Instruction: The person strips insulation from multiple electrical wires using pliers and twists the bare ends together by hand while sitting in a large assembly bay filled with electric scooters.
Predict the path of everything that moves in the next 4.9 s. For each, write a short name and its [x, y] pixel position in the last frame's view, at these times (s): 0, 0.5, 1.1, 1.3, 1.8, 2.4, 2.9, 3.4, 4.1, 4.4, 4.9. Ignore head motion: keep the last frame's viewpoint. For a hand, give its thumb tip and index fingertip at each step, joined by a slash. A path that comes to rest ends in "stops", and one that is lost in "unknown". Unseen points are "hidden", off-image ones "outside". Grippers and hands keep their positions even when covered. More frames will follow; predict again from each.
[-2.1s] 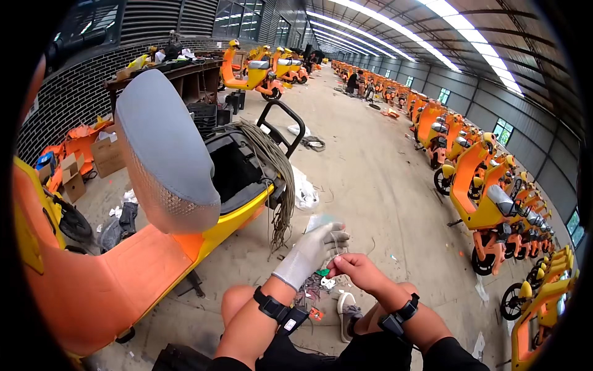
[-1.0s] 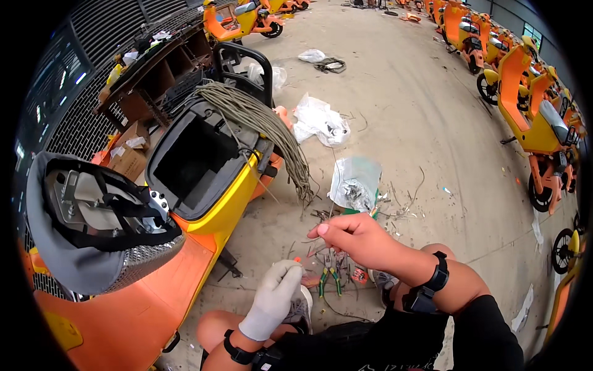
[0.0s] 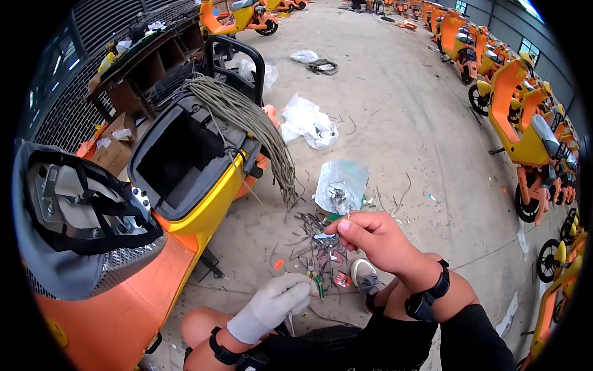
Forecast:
green and yellow pliers: [317, 280] [317, 280] [317, 280] [317, 280] [317, 280] [317, 280] hidden hidden hidden hidden [336, 234]
thin grey wire piece: [313, 278] [306, 276] [309, 272] [310, 276] [320, 279] [296, 246] hidden hidden hidden hidden [290, 199]
left hand: [306, 287]/[315, 294] [297, 274]/[308, 279] [302, 274]/[311, 281] [305, 278]/[313, 290] [308, 281]/[317, 287] [287, 249]/[298, 253] [306, 243]/[317, 243] [341, 235]/[347, 237] [314, 218]/[324, 222] [309, 209]/[319, 210] [286, 209]/[298, 206]
right hand: [340, 225]/[325, 234] [365, 193]/[349, 204] [353, 243]/[353, 217] [322, 287]/[308, 272] [335, 261]/[332, 256] [352, 228]/[352, 221] [342, 275]/[343, 271] [316, 288]/[318, 286] [310, 283]/[311, 283] [319, 256]/[318, 257] [340, 221]/[347, 229]

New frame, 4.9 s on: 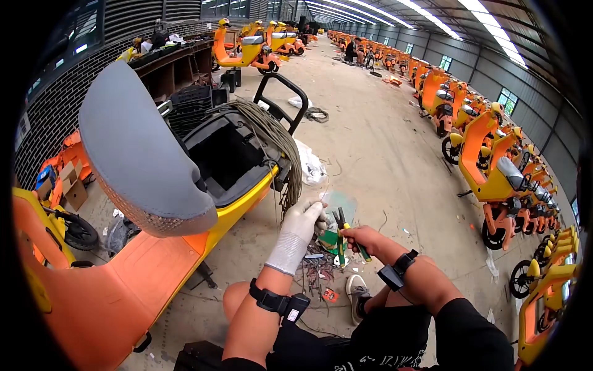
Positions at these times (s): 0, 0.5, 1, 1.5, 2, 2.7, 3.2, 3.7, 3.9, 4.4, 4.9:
green and yellow pliers: [346, 234] [347, 239] [348, 249] [352, 250] [349, 250] [348, 248] [350, 247] [353, 247] stops
thin grey wire piece: [322, 199] [331, 211] [345, 225] [349, 229] [346, 234] [344, 236] [345, 235] stops
left hand: [320, 205]/[326, 206] [326, 211]/[331, 212] [341, 221]/[344, 228] [346, 225]/[346, 235] [343, 231]/[343, 243] [341, 234]/[343, 237] [341, 234]/[344, 239] [343, 232]/[345, 238] stops
right hand: [341, 233]/[346, 239] [352, 233]/[342, 245] [356, 244]/[354, 250] [359, 246]/[360, 249] [356, 248]/[361, 247] [355, 248]/[358, 248] [354, 249]/[355, 247] [354, 248]/[359, 247] [355, 249]/[363, 251] stops

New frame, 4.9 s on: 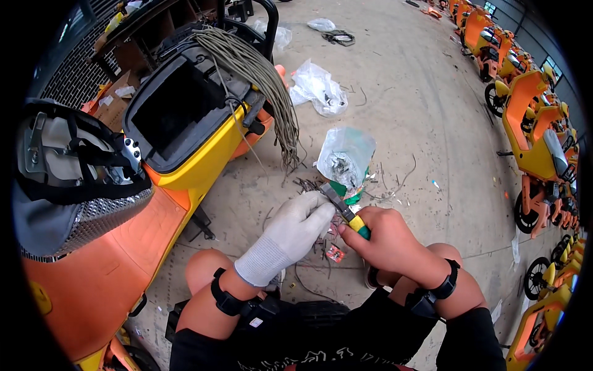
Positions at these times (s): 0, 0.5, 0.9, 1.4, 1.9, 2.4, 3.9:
green and yellow pliers: [353, 219] [361, 236] [362, 249] [361, 255] [355, 248] [349, 231] [329, 256]
thin grey wire piece: [335, 211] [341, 233] [343, 242] [340, 247] [338, 242] [324, 217] hidden
left hand: [330, 208]/[329, 216] [334, 224]/[338, 241] [343, 244]/[345, 259] [335, 245]/[339, 270] [333, 235]/[340, 254] [315, 207]/[327, 223] [285, 201]/[295, 216]
right hand: [342, 231]/[362, 236] [346, 247]/[366, 257] [353, 263]/[369, 271] [356, 265]/[362, 281] [352, 254]/[347, 273] [342, 242]/[357, 255] [327, 270]/[334, 271]

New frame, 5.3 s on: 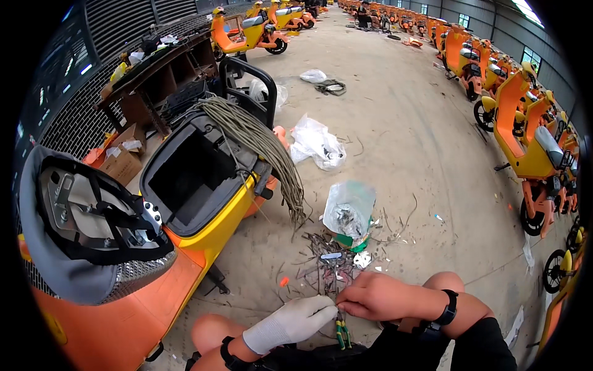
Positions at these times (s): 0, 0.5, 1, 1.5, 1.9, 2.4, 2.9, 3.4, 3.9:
thin grey wire piece: [336, 307] [345, 304] [342, 310] [343, 317] [345, 321] [347, 311] [346, 322] [346, 324] [350, 329]
left hand: [333, 310]/[330, 310] [341, 313]/[337, 311] [335, 312]/[332, 314] [331, 320]/[331, 324] [325, 326]/[325, 330] [328, 321]/[331, 323] [337, 326]/[337, 323] [339, 329]/[333, 329] [341, 333]/[334, 331]
right hand: [344, 309]/[340, 303] [355, 311]/[352, 306] [355, 316]/[351, 310] [360, 320]/[355, 316] [370, 321]/[363, 319] [372, 310]/[361, 309] [359, 326]/[349, 320] [358, 328]/[354, 325] [356, 332]/[358, 331]

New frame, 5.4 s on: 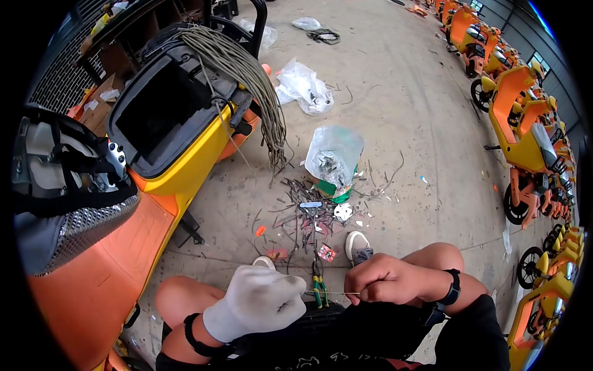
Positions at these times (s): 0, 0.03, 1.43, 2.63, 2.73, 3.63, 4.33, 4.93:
thin grey wire piece: [329, 293] [329, 294] [320, 287] [333, 293] [333, 295] [315, 251] [328, 230] [295, 232]
left hand: [287, 293]/[290, 296] [286, 293]/[288, 296] [285, 281]/[289, 278] [288, 282]/[286, 282] [286, 283]/[284, 283] [292, 269]/[305, 276] [310, 251]/[313, 228] [281, 214]/[301, 206]
right hand: [367, 294]/[368, 300] [367, 295]/[369, 300] [357, 299]/[351, 302] [385, 316]/[391, 313] [386, 318]/[392, 315] [370, 208]/[372, 201] [346, 230]/[335, 251] [318, 262]/[311, 269]

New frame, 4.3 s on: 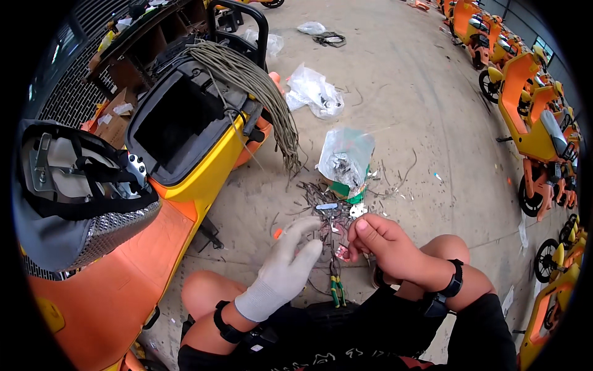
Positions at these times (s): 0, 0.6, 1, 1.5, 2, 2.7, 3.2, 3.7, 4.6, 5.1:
thin grey wire piece: [338, 227] [307, 230] [307, 227] [301, 227] [306, 227] [302, 227] [305, 223] [278, 215] [340, 249] hidden
left hand: [321, 247]/[324, 226] [292, 213]/[312, 206] [280, 215]/[299, 200] [275, 219]/[294, 201] [283, 220]/[301, 206] [274, 196]/[283, 197] [267, 189]/[275, 187] [209, 184]/[216, 178] [330, 256]/[332, 246] [307, 257]/[309, 257]
right hand: [355, 227]/[345, 247] [329, 258]/[323, 266] [333, 257]/[326, 261] [331, 258]/[325, 262] [329, 260]/[322, 263] [330, 264]/[344, 267] [336, 259]/[352, 261] [361, 245]/[369, 257] [351, 255]/[358, 261] [378, 214]/[373, 225]

